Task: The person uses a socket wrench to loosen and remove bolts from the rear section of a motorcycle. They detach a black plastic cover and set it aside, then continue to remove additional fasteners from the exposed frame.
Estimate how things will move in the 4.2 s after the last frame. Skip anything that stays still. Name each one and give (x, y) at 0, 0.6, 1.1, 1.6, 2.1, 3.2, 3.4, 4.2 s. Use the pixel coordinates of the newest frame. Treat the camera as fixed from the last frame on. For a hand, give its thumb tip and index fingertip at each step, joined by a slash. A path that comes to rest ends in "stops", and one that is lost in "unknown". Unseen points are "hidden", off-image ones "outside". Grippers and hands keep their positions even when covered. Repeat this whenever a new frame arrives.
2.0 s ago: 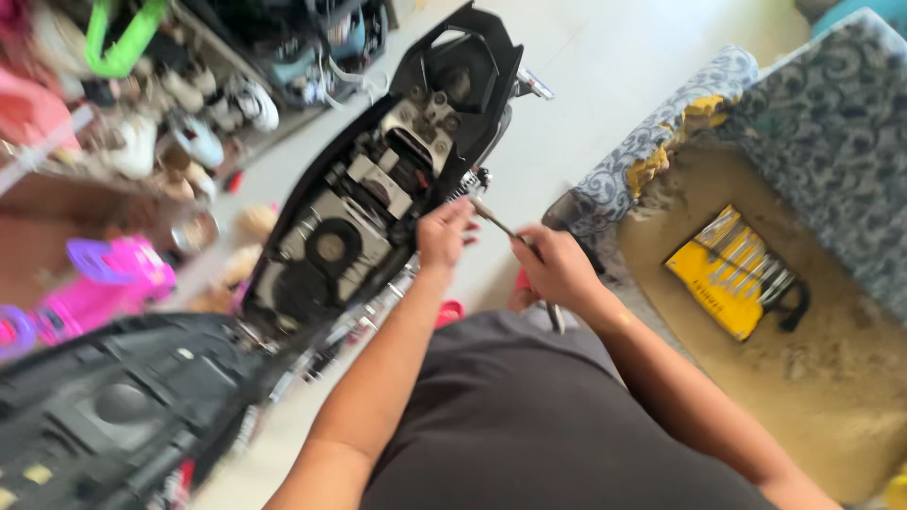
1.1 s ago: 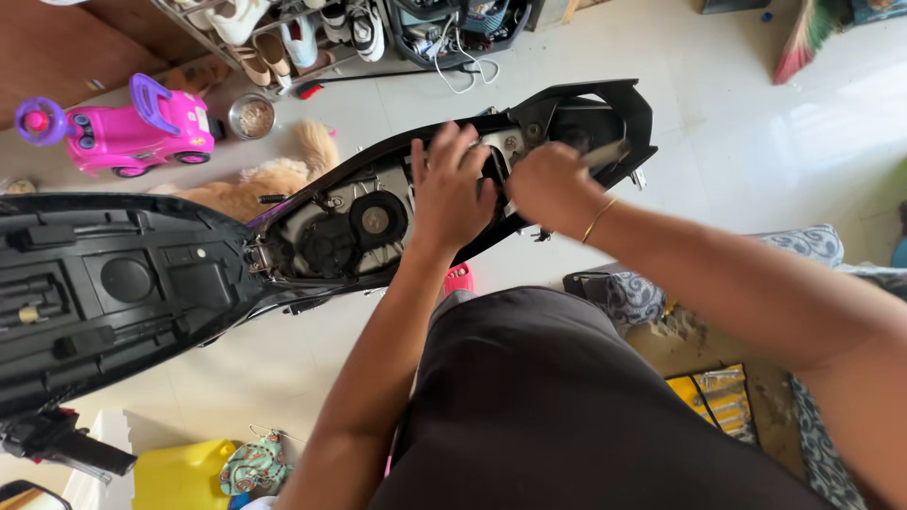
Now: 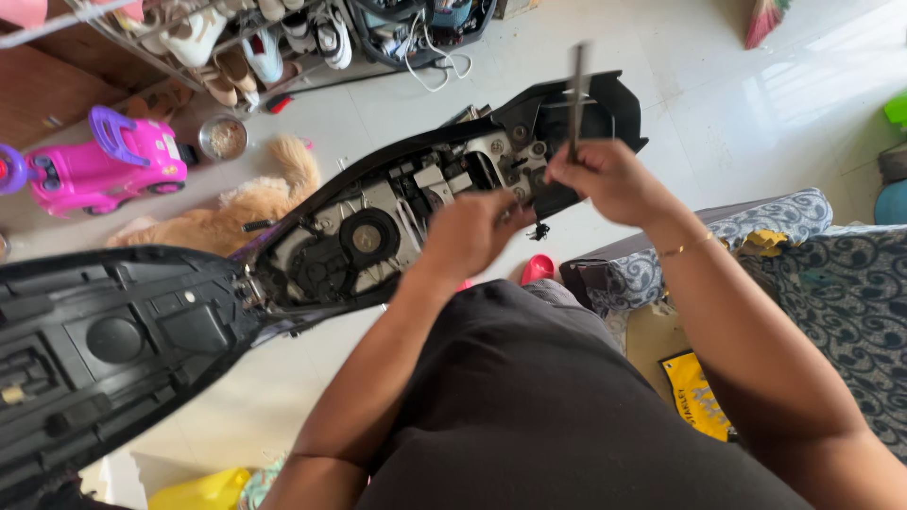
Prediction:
Y-shaped metal socket wrench: (572, 153) (554, 150) (554, 159) (559, 158) (540, 170) (563, 149) (584, 138) (535, 183)
left hand: (531, 211)/(515, 213) (519, 184)/(495, 196) (513, 202)/(491, 220) (530, 214)/(513, 228) (510, 211)/(485, 225) (519, 197)/(496, 208) (538, 191)/(509, 208) (553, 227)/(529, 239)
right hand: (556, 168)/(554, 179) (540, 160)/(531, 167) (532, 174)/(525, 179) (543, 178)/(537, 186) (528, 192)/(514, 191) (568, 142)/(555, 153) (592, 128)/(577, 139) (503, 119)/(501, 133)

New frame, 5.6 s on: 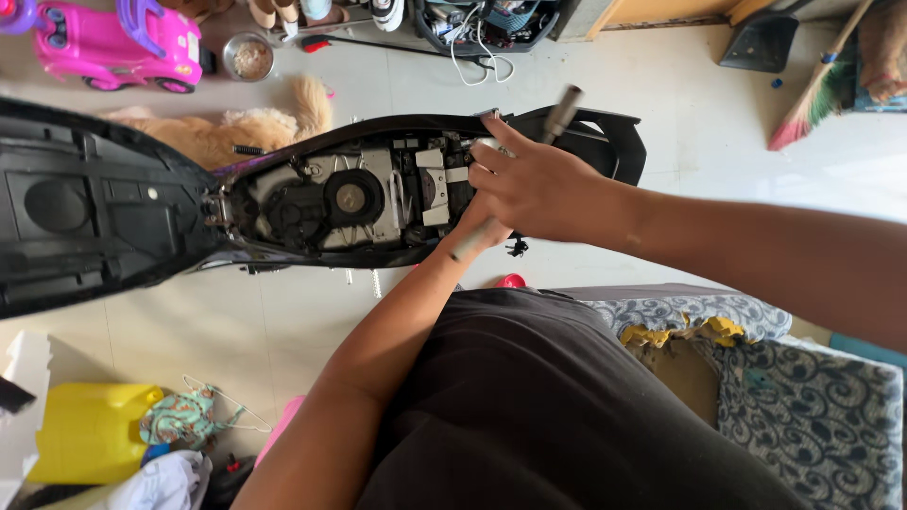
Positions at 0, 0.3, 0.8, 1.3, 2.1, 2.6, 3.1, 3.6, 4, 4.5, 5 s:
Y-shaped metal socket wrench: (517, 173) (514, 178) (515, 193) (525, 192) (520, 213) (510, 171) (505, 185) (527, 197) (527, 175) (529, 189) (517, 187)
left hand: (535, 190)/(535, 168) (529, 191)/(534, 194) (528, 207)/(531, 201) (532, 199)/(532, 195) (531, 206)/(533, 200) (536, 195)/(530, 190) (540, 206)/(538, 196) (537, 199)/(537, 188) (531, 198)/(526, 192) (549, 200)/(526, 199) (531, 202)/(524, 198)
right hand: (506, 221)/(520, 204) (476, 201)/(541, 222) (529, 213)/(530, 213) (523, 216)/(539, 204) (534, 216)/(527, 211) (545, 195)/(548, 176) (522, 174)/(516, 162) (539, 213)/(580, 202) (545, 202)/(542, 195) (544, 136)/(578, 127) (533, 199)/(537, 191)

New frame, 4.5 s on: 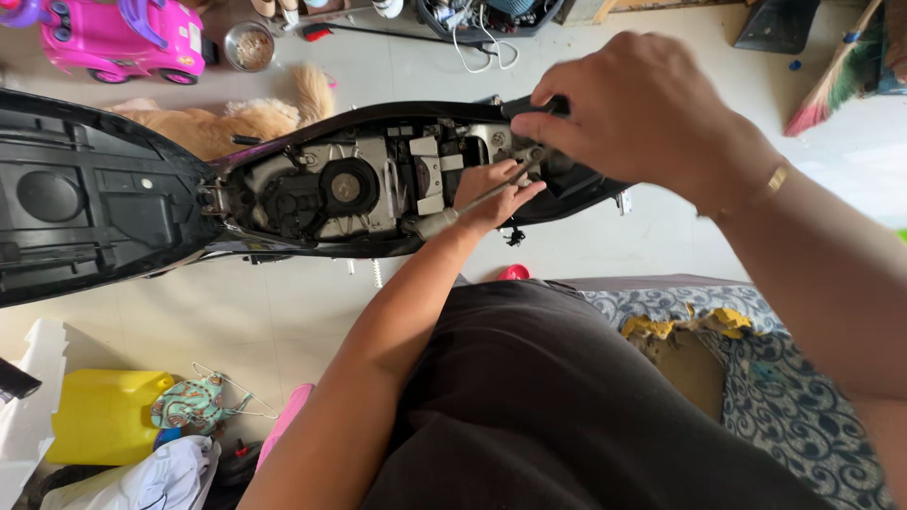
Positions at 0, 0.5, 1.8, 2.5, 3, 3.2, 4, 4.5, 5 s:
left hand: (541, 188)/(518, 188) (524, 192)/(516, 188) (529, 192)/(524, 182) (532, 189)/(510, 189) (527, 192)/(518, 190) (540, 182)/(518, 187) (530, 182)/(524, 177) (528, 193)/(523, 183) (535, 190)/(528, 173)
right hand: (523, 120)/(561, 110) (521, 187)/(525, 179) (499, 188)/(526, 150) (508, 202)/(502, 192) (515, 162)/(528, 159) (560, 149)/(552, 134) (512, 190)/(514, 171) (522, 188)/(515, 173) (532, 182)/(521, 183)

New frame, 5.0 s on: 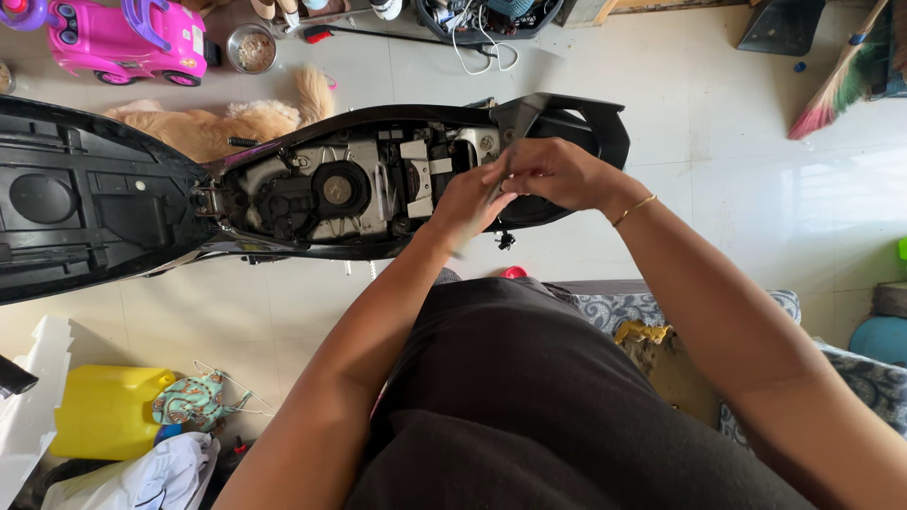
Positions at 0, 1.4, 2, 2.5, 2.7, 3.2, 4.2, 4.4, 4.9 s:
Y-shaped metal socket wrench: (500, 173) (652, 117) (519, 86) (478, 100) (486, 101) (482, 105) (484, 125) (487, 96) (480, 82)
left hand: (516, 197)/(509, 179) (515, 189)/(505, 185) (489, 170)/(478, 163) (501, 132)/(500, 132) (504, 142)/(501, 140) (503, 142)/(502, 130) (479, 135)/(485, 124) (447, 49)/(451, 34) outside/(512, 44)
right hand: (507, 189)/(497, 190) (634, 120)/(622, 115) (503, 88)/(505, 103) (471, 111)/(492, 111) (487, 109)/(502, 124) (458, 130)/(498, 144) (462, 123)/(479, 110) (467, 108)/(496, 108) (421, 180)/(445, 179)

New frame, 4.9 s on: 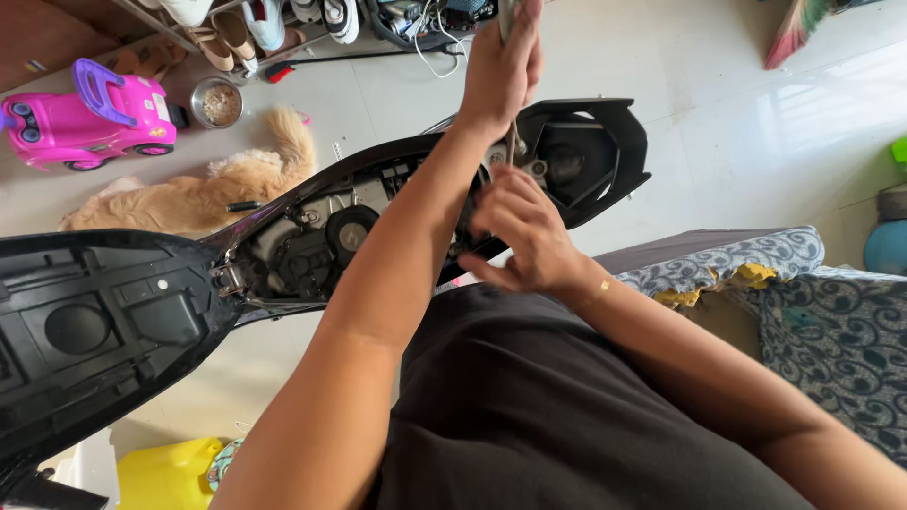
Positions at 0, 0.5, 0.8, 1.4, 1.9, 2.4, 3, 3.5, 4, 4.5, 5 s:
Y-shaped metal socket wrench: (510, 120) (516, 131) (522, 138) (515, 140) (517, 149) (523, 139) (516, 132) (516, 137) (520, 135) (515, 132) (512, 143)
left hand: (531, 7)/(525, 67) (515, 30)/(510, 86) (514, 36)/(512, 91) (503, 51)/(505, 104) (468, 66)/(486, 103) (436, 102)/(469, 130) (470, 142)/(491, 157) (473, 159)/(464, 211) (543, 194)/(548, 213) (631, 135)/(619, 161) (528, 168)/(483, 105)
right hand: (477, 236)/(503, 231) (494, 244)/(534, 240) (502, 247)/(538, 238) (515, 249)/(544, 239) (562, 235)/(598, 205) (605, 143)/(643, 134) outside/(566, 38) outside/(570, 38) (471, 6)/(502, 34) (404, 126)/(427, 124) (526, 167)/(542, 153)

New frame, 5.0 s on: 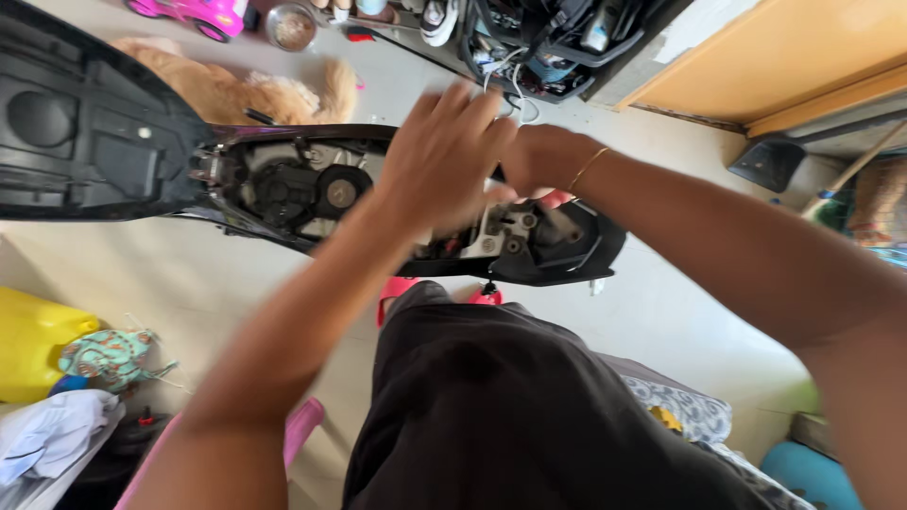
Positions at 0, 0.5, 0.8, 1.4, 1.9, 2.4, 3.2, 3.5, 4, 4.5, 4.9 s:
Y-shaped metal socket wrench: (513, 173) (509, 171) (523, 158) (513, 174) (522, 188) (523, 179) (523, 167) (518, 180) (534, 160) (514, 158) (515, 167)
left hand: (514, 198)/(504, 124) (524, 167)/(489, 123) (522, 160)/(479, 166) (563, 194)/(568, 206) (528, 226)/(526, 231) (494, 123)/(447, 154) (562, 213)/(558, 241) (503, 197)/(509, 208) (510, 160)/(451, 147) (556, 215)/(541, 236) (537, 182)/(533, 224)
right hand: (515, 203)/(533, 198) (527, 229)/(547, 231) (536, 176)/(578, 196) (405, 118)/(451, 120) (529, 198)/(559, 207) (549, 175)/(572, 198) (438, 109)/(459, 87) (520, 222)/(523, 211) (563, 171)/(592, 187) (454, 48)/(483, 66) (503, 204)/(533, 138)

